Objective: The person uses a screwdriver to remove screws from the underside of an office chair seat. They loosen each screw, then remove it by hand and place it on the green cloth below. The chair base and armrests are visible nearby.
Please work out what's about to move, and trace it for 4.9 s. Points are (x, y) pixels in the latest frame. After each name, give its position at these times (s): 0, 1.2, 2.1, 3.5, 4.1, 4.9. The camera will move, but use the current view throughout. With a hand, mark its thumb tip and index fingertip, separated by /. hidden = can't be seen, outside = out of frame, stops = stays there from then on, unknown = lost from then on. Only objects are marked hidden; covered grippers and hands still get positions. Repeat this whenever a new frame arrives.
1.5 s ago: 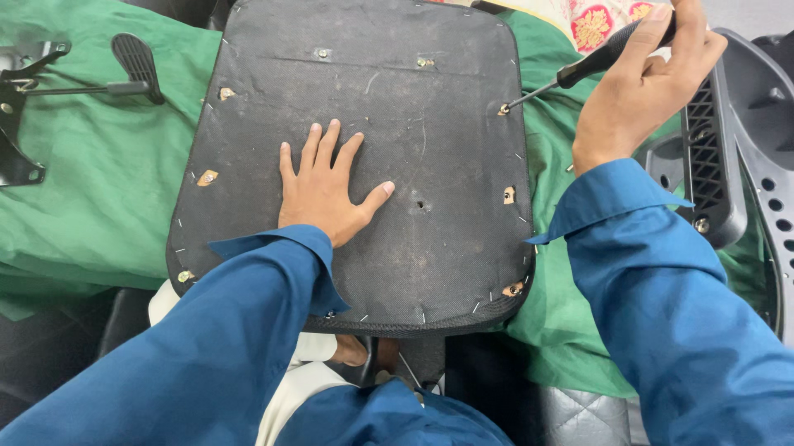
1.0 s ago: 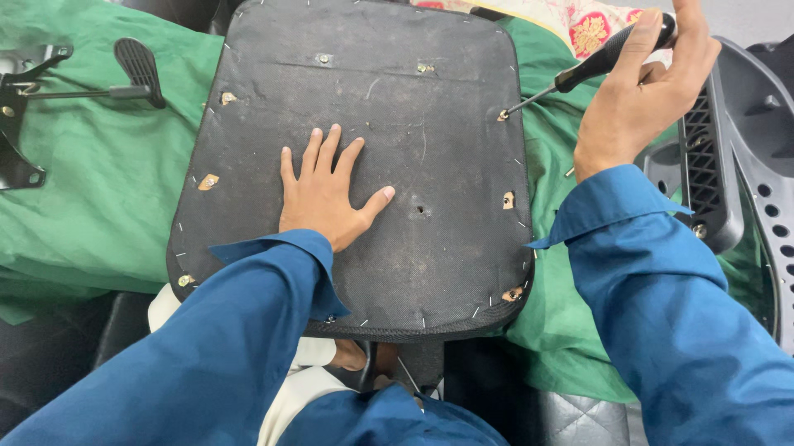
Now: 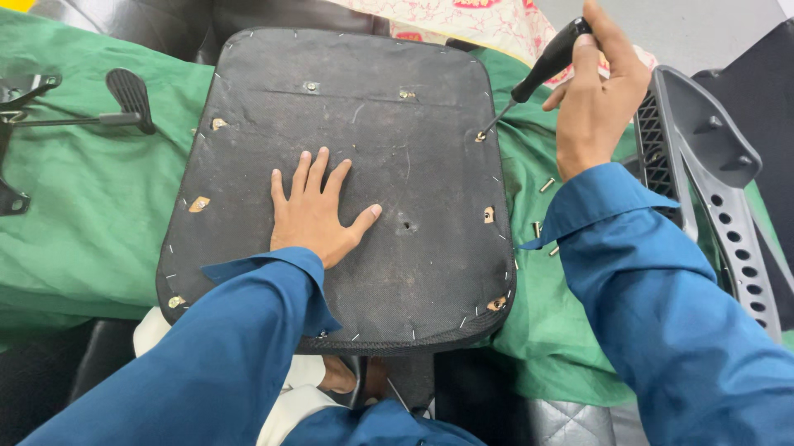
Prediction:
right hand: (581, 46)/(586, 19) (565, 42)/(576, 11) (575, 39)/(584, 19) (555, 26)/(562, 26) (557, 30)/(570, 11) (576, 44)/(578, 15)

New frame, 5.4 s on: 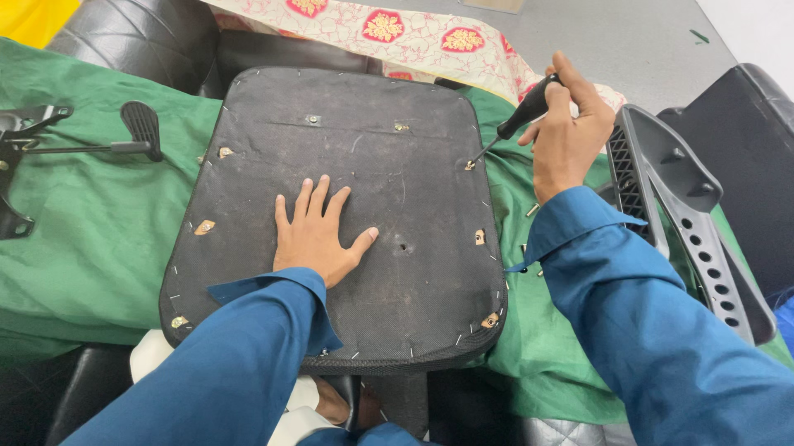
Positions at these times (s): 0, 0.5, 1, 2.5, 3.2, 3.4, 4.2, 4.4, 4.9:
right hand: (552, 84)/(552, 62) (548, 81)/(549, 61) (553, 85)/(555, 63) (570, 89)/(572, 67) (551, 72)/(561, 60) (567, 87)/(567, 60) (554, 67)/(557, 59) (559, 73)/(560, 53) (569, 79)/(576, 58)

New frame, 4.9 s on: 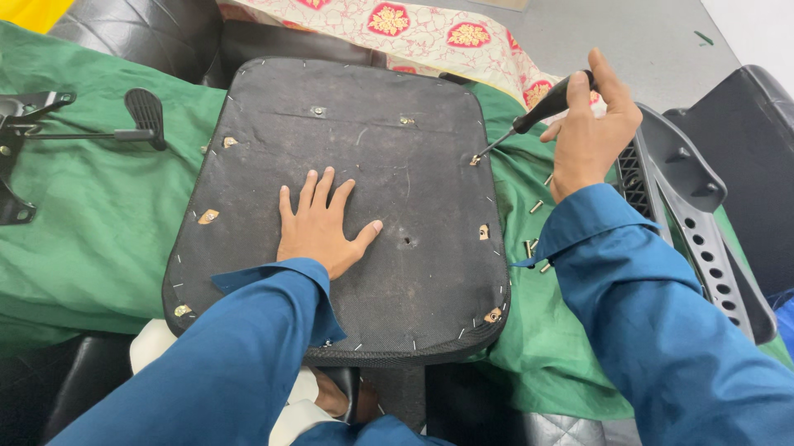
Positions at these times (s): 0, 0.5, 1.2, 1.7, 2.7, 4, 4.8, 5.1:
right hand: (578, 74)/(585, 54) (573, 83)/(589, 58) (560, 66)/(556, 46) (562, 65)/(559, 42) (557, 65)/(561, 40) (555, 60)/(552, 53) (553, 65)/(563, 42) (557, 56)/(558, 50)

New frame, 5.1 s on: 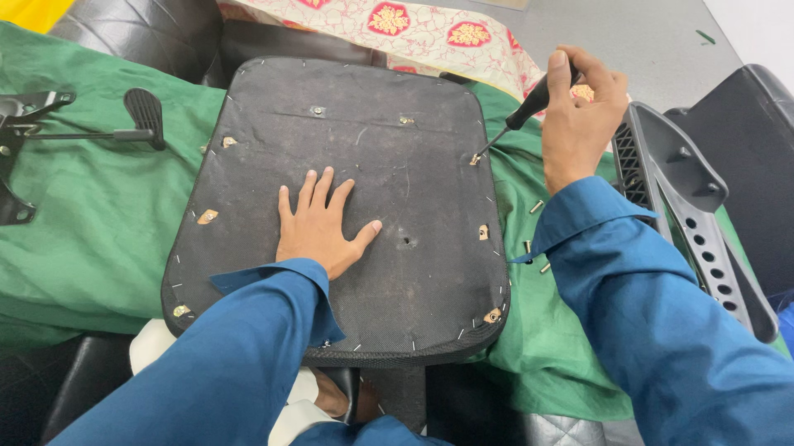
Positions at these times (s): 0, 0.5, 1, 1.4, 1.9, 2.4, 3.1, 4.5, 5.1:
right hand: (557, 56)/(558, 50) (555, 66)/(557, 49) (566, 70)/(562, 54) (568, 69)/(569, 43) (567, 67)/(579, 42) (561, 64)/(572, 42) (574, 80)/(576, 48) (560, 69)/(582, 41) (571, 77)/(581, 48)

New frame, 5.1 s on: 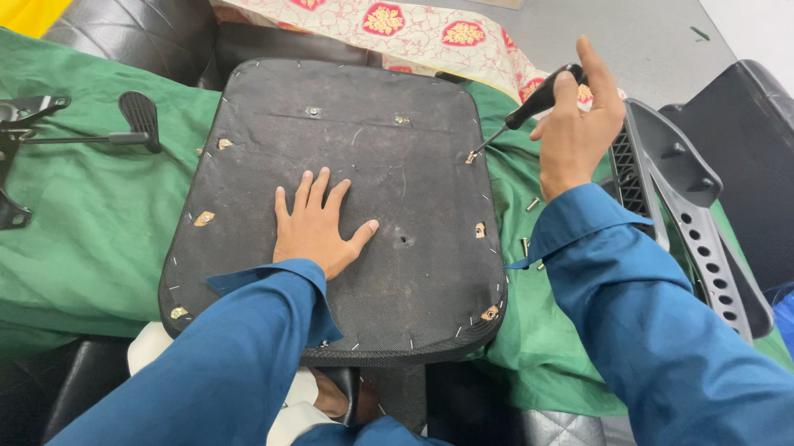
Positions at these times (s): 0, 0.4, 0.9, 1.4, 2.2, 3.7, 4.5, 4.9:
right hand: (564, 76)/(574, 47) (550, 70)/(565, 50) (547, 71)/(559, 52) (546, 65)/(553, 56) (552, 71)/(569, 42) (551, 70)/(567, 44) (552, 80)/(571, 52) (565, 84)/(578, 48)

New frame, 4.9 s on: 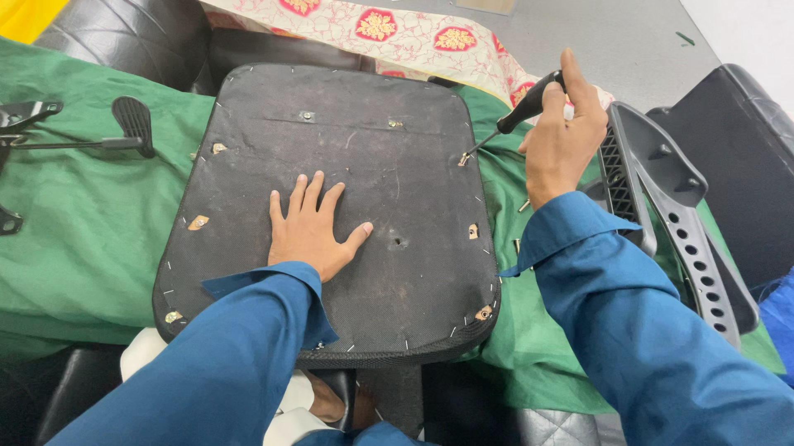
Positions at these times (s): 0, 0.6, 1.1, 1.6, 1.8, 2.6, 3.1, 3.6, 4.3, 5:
black-handled screwdriver: (517, 115) (513, 117) (512, 116) (512, 117) (512, 116) (516, 127) (452, 205) (443, 221) (455, 230) (455, 230)
right hand: (553, 86)/(565, 51) (542, 77)/(550, 56) (540, 76)/(546, 57) (538, 73)/(544, 57) (539, 82)/(554, 59) (535, 100)/(549, 78) (455, 241)/(455, 231) (449, 231)/(455, 227) (474, 198)/(477, 200) (473, 200)/(475, 201)

